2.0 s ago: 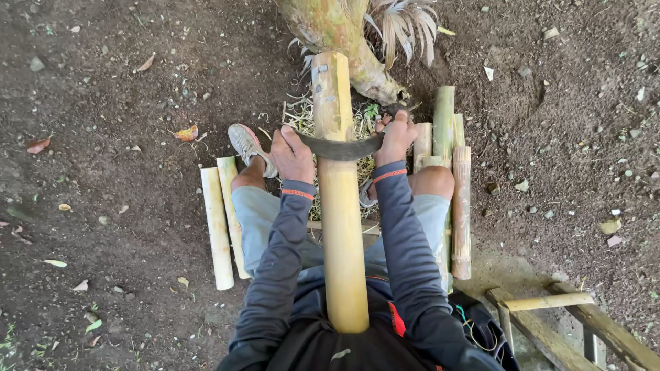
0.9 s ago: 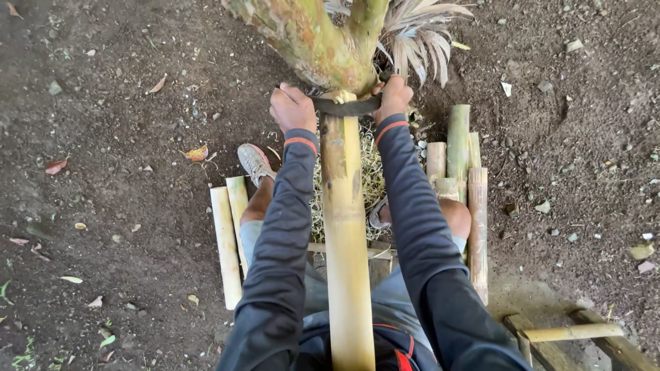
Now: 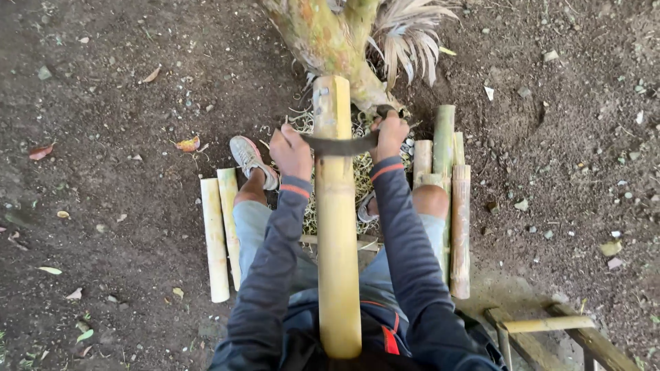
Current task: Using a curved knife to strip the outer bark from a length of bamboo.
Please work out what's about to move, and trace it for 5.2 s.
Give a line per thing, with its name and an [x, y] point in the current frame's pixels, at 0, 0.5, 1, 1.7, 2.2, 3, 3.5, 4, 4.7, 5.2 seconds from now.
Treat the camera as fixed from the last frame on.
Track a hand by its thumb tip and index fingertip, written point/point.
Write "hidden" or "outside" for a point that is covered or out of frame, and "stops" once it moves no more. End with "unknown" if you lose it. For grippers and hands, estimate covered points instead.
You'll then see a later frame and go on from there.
curved knife: [344, 147] [347, 172] [351, 141] [353, 77] [352, 126] [351, 127] [360, 77] [360, 70] [353, 138] [357, 119]
left hand: [286, 126]/[293, 139] [286, 149]/[296, 163] [289, 119]/[298, 134] [292, 52]/[300, 70] [290, 103]/[302, 117] [288, 108]/[299, 121] [302, 53]/[313, 71] [303, 45]/[312, 59] [295, 119]/[306, 134] [298, 102]/[309, 114]
right hand: [395, 110]/[386, 113] [400, 130]/[393, 134] [403, 98]/[397, 103] [408, 42]/[401, 49] [411, 88]/[406, 90] [408, 80]/[402, 87] [421, 39]/[414, 46] [421, 19]/[409, 27] [414, 91]/[408, 93] [418, 70]/[410, 76]

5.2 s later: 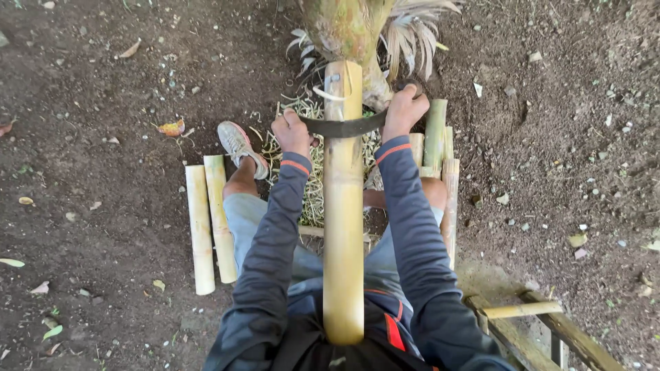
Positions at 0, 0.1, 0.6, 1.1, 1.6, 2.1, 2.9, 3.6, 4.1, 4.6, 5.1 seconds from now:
curved knife: [350, 129] [350, 118] [352, 73] [351, 67] [349, 140] [355, 141] [350, 165] [350, 124] [360, 65] [350, 104] [349, 145]
left hand: [288, 108]/[299, 121] [290, 98]/[302, 112] [294, 49]/[306, 66] [298, 49]/[298, 57] [289, 122]/[303, 134] [308, 122]/[320, 121] [292, 147]/[306, 157] [285, 111]/[295, 117] [293, 41]/[299, 48] [336, 210]/[359, 199] [347, 208]/[345, 197]
right hand: [413, 82]/[405, 88] [415, 74]/[409, 80] [418, 28]/[405, 40] [414, 34]/[407, 43] [409, 100]/[403, 103] [410, 107]/[405, 109] [410, 114]/[408, 115] [414, 67]/[423, 65] [424, 6]/[422, 17] [408, 62]/[406, 64] [405, 113]/[405, 117]

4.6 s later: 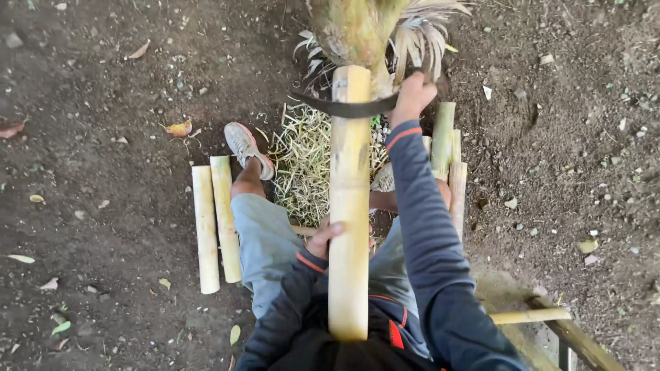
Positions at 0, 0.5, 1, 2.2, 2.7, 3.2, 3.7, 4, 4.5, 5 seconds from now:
curved knife: [358, 110] [355, 152] [352, 173] [351, 137] [358, 92] [356, 89] [350, 147] [354, 137] [352, 156] [351, 90]
long yellow bamboo pole: [350, 203] [343, 206] [348, 212] [368, 190] stops
left hand: [340, 221]/[363, 210] [351, 218]/[350, 206] [333, 204]/[328, 194] [295, 102]/[304, 123] [301, 52]/[307, 71] [296, 58]/[305, 77] [295, 115]/[300, 134] [296, 109]/[300, 127] [292, 124]/[305, 144] [292, 69]/[300, 85]
right hand: [418, 70]/[416, 71] [413, 122]/[413, 125] [404, 137]/[397, 135] [405, 101]/[398, 103] [412, 69]/[407, 73] [403, 57]/[401, 64] [404, 113]/[398, 112] [408, 101]/[402, 101] [407, 116]/[400, 114] [401, 62]/[399, 66]

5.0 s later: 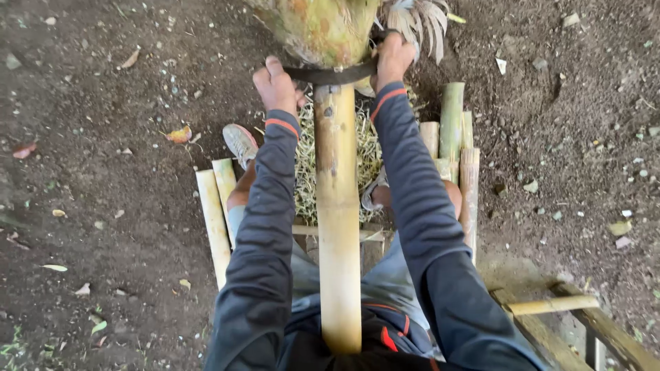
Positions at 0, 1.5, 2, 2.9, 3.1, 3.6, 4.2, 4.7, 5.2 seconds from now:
curved knife: [338, 76] [348, 169] [349, 129] [349, 71] [349, 73] [353, 190] [358, 117] [356, 89] [357, 150]
left hand: [270, 61]/[281, 78] [279, 144]/[294, 160] [276, 104]/[294, 121] [276, 46]/[290, 60] [276, 51]/[288, 66] [283, 169]/[298, 186] [284, 88]/[298, 104] [280, 60]/[294, 75] [293, 123]/[304, 144]
right hand: [392, 37]/[391, 42] [407, 115]/[403, 112] [412, 82]/[407, 80] [411, 28]/[409, 32] [413, 38]/[410, 43] [412, 136]/[406, 140] [415, 76]/[408, 80] [412, 45]/[409, 48] [411, 109]/[406, 112]

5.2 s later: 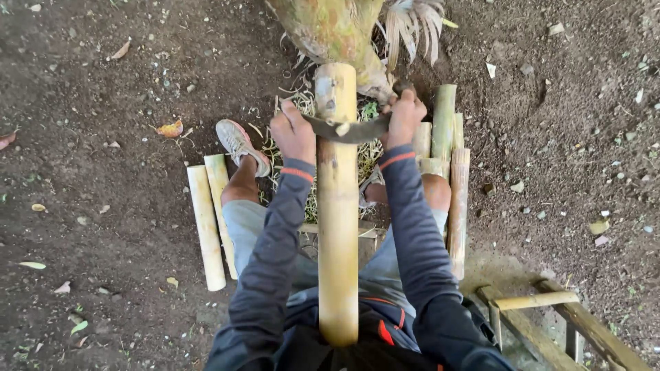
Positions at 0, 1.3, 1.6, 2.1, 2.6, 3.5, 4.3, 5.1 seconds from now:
curved knife: [351, 132] [350, 98] [353, 169] [353, 109] [352, 81] [358, 171] [366, 89] [443, 115]
left hand: [288, 102]/[298, 124] [296, 69]/[301, 91] [302, 144]/[308, 160] [295, 81]/[302, 105] [294, 51]/[299, 74] [304, 152]/[312, 168] [304, 55]/[305, 76] [362, 100]/[340, 56]
right hand: [405, 92]/[400, 97] [395, 56]/[389, 50] [398, 120]/[392, 124] [401, 64]/[392, 71] [403, 32]/[394, 34] [415, 109]/[403, 109] [435, 51]/[425, 51] [473, 120]/[467, 114]

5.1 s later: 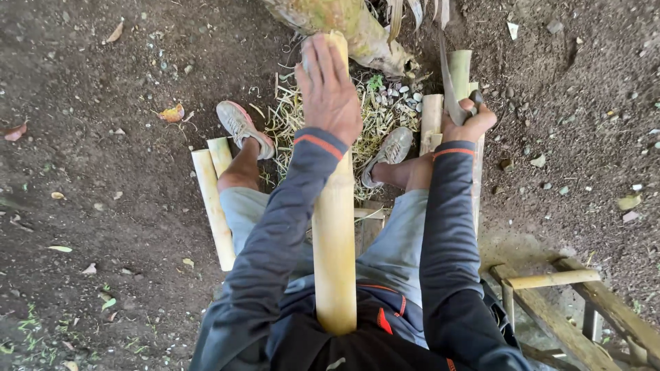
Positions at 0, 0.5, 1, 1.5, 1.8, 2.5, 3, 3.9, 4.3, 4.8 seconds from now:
curved knife: [451, 98] [410, 102] [374, 114] [374, 131] [356, 144] [347, 164] [346, 170] [336, 179] [329, 182] [344, 164]
left hand: [354, 91]/[326, 43] [392, 151]/[383, 156] [362, 187]/[359, 187] [371, 176]/[367, 171] [390, 145]/[384, 144] [289, 142]/[305, 168] [297, 148]/[311, 166] [297, 152]/[306, 159] [289, 147]/[299, 151] [283, 134]/[298, 153]
right hand: [484, 104]/[478, 97] [473, 87]/[462, 85] [469, 61]/[449, 64] [473, 79]/[450, 74] [463, 104]/[444, 103] [441, 115]/[429, 103] [434, 115]/[420, 112] [346, 172]/[348, 170] [342, 185]/[339, 175] [464, 118]/[443, 117]

